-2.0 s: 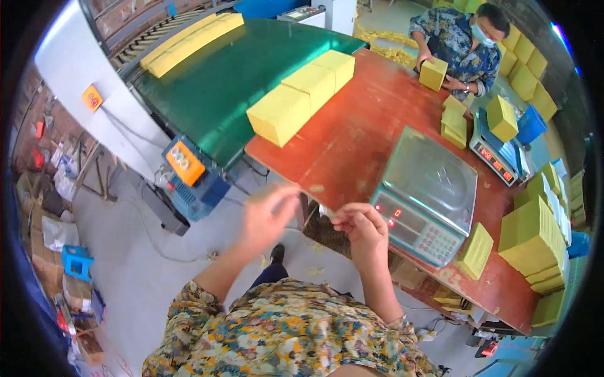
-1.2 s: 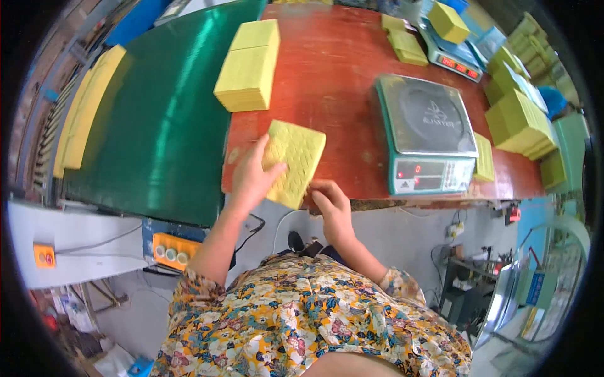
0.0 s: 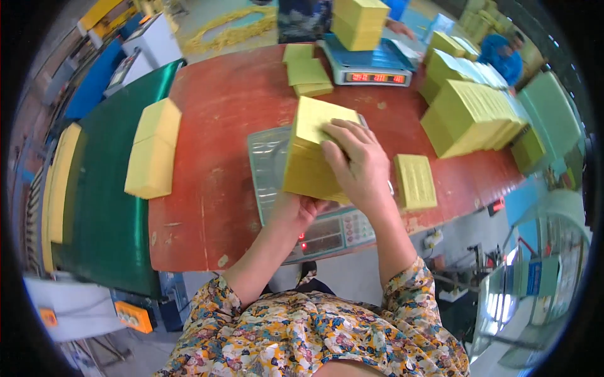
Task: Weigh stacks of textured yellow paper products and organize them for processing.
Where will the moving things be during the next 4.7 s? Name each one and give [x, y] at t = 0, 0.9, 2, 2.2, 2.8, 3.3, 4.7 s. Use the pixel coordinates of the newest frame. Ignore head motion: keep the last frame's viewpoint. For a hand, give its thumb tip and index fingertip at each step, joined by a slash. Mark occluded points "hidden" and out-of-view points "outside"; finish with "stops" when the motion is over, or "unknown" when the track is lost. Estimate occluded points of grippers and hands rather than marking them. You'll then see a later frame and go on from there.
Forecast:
yellow embossed paper stack: [319, 148] [324, 162] [324, 162] [324, 162] [324, 162] [324, 162] [321, 166]
yellow embossed paper stack: [151, 168] [185, 172] [204, 269] [204, 266] [309, 116] [320, 121] [323, 104]
left hand: [305, 173]/[316, 170] [172, 174]/[170, 156] [187, 286]/[197, 273] [192, 284]/[201, 270] [260, 106]/[287, 104] [291, 104]/[300, 107] [282, 128]/[289, 121]
right hand: [331, 150]/[333, 132] [229, 257]/[220, 235] [218, 280]/[228, 252] [224, 274]/[235, 249] [364, 125]/[360, 112] [362, 127]/[355, 120] [365, 125]/[346, 116]

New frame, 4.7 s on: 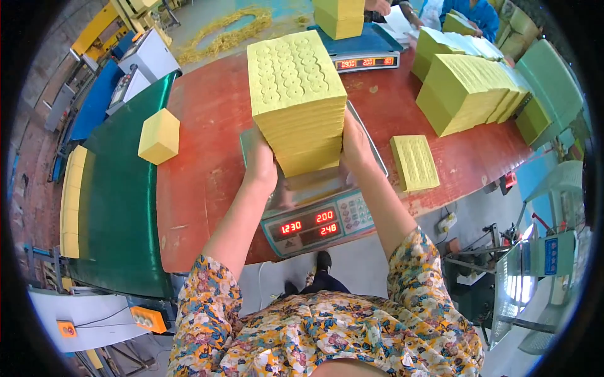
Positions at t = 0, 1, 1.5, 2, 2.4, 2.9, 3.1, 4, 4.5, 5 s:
yellow embossed paper stack: [308, 154] [305, 145] [305, 145] [305, 145] [301, 147] [358, 174] [351, 175] [501, 173] [523, 171] [529, 160]
yellow embossed paper stack: [297, 92] [293, 90] [293, 90] [293, 90] [285, 97] [364, 117] [355, 119] [506, 149] [532, 147] [534, 138]
left hand: [262, 122]/[271, 114] [257, 312]/[266, 308] [274, 278]/[282, 273] [234, 173]/[248, 164] [277, 124]/[281, 118] [310, 119]/[323, 112] [321, 65]/[340, 62] [492, 137]/[483, 138] [515, 150]/[523, 135] [515, 150]/[529, 141]
right hand: [344, 106]/[326, 101] [363, 308]/[350, 300] [388, 269]/[376, 263] [382, 180]/[368, 174] [334, 129]/[328, 121] [390, 176]/[393, 164] [380, 187]/[373, 181] [488, 186]/[480, 180] [506, 184]/[501, 182] [498, 169]/[493, 167]

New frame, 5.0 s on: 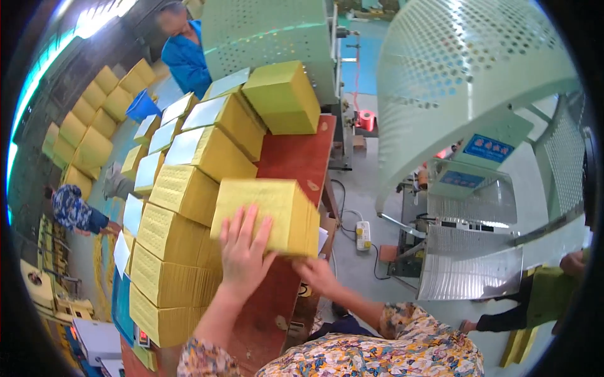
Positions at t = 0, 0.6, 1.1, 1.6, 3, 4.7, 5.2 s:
yellow embossed paper stack: [300, 229] [287, 150] [269, 313] stops
yellow embossed paper stack: [260, 215] [271, 120] [265, 120] stops
left hand: [270, 249]/[266, 220] [272, 143]/[273, 109] [300, 295]/[293, 270] outside unknown
right hand: [292, 267]/[291, 263] [279, 172]/[280, 163] [206, 246]/[205, 246] outside unknown

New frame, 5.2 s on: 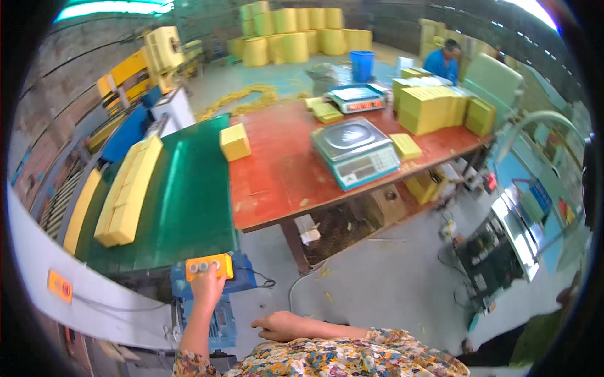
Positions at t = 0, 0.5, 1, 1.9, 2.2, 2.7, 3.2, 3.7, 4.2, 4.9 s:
left hand: [222, 279]/[212, 269] [213, 287]/[206, 274] [225, 281]/[215, 274] [225, 281]/[215, 271] [224, 283]/[214, 272] [224, 283]/[214, 273] [219, 283]/[210, 274] [213, 285]/[203, 274] [210, 287]/[199, 275] [217, 289]/[202, 282]
right hand: [260, 336]/[251, 327] [246, 330]/[239, 320] [238, 336]/[233, 327] [244, 334]/[240, 325] [246, 333]/[241, 323] [244, 331]/[240, 322] [260, 331]/[255, 321] [296, 319]/[289, 309] [315, 312]/[307, 304] [301, 274]/[294, 269]

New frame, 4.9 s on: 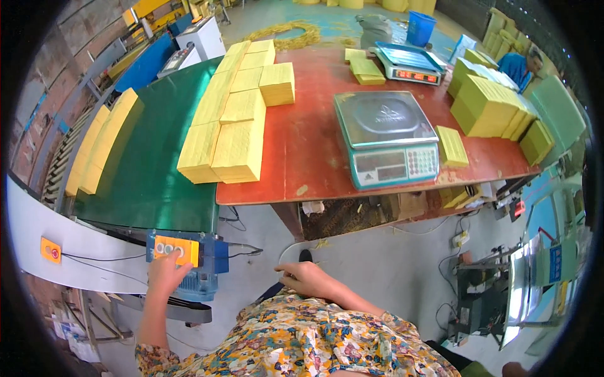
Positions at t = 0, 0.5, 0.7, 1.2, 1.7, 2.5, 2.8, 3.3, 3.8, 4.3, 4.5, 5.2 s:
yellow embossed paper stack: [238, 153] [238, 153] [238, 153] [247, 151] [269, 179] [371, 98] [387, 98] [388, 102] stops
yellow embossed paper stack: [243, 108] [243, 108] [243, 108] [243, 108] [243, 108] [243, 108] [243, 108] [243, 108] [251, 119] [291, 160] [280, 177] [288, 171]
left hand: [191, 268]/[178, 256] [199, 217]/[189, 203] [245, 145]/[244, 128] [255, 141]/[248, 127] [275, 168]/[268, 148] [335, 101]/[355, 96] [363, 100]/[378, 98] [272, 103]/[247, 99] [265, 116]/[247, 104] [273, 187]/[277, 166] [244, 212]/[256, 213] [255, 189]/[262, 183]
right hand: [282, 280]/[278, 269] [270, 218]/[267, 208] [279, 214]/[277, 206] [301, 214]/[299, 208] [307, 235]/[299, 230] [376, 114]/[379, 92] [404, 92]/[401, 81] [407, 108]/[399, 94] [342, 142]/[336, 127] [304, 152]/[304, 141] [299, 184]/[305, 169] [321, 166]/[323, 156]

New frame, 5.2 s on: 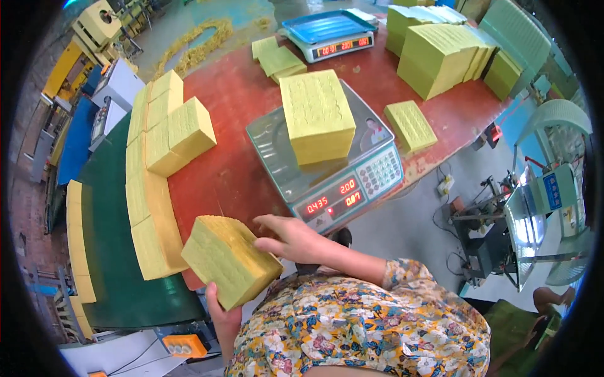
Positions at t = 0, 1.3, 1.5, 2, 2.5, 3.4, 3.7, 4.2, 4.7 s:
yellow embossed paper stack: [318, 118] [318, 118] [316, 142] [313, 134] [320, 121] stops
yellow embossed paper stack: [229, 260] [302, 83] [299, 83] [292, 76] [310, 75] stops
left hand: [211, 284]/[215, 266] [267, 74]/[276, 78] [256, 91]/[265, 87] [270, 100]/[268, 93] [241, 202]/[253, 188] [282, 282]/[293, 277] [363, 245]/[369, 242] [413, 144]/[410, 134] [410, 139]/[408, 138]
right hand: [259, 241]/[259, 220] [342, 82]/[333, 85] [342, 84]/[334, 80] [332, 71]/[314, 68] [400, 166]/[384, 162] [369, 268]/[359, 266] [408, 249]/[399, 247] [449, 222]/[442, 221] [448, 217]/[440, 217]

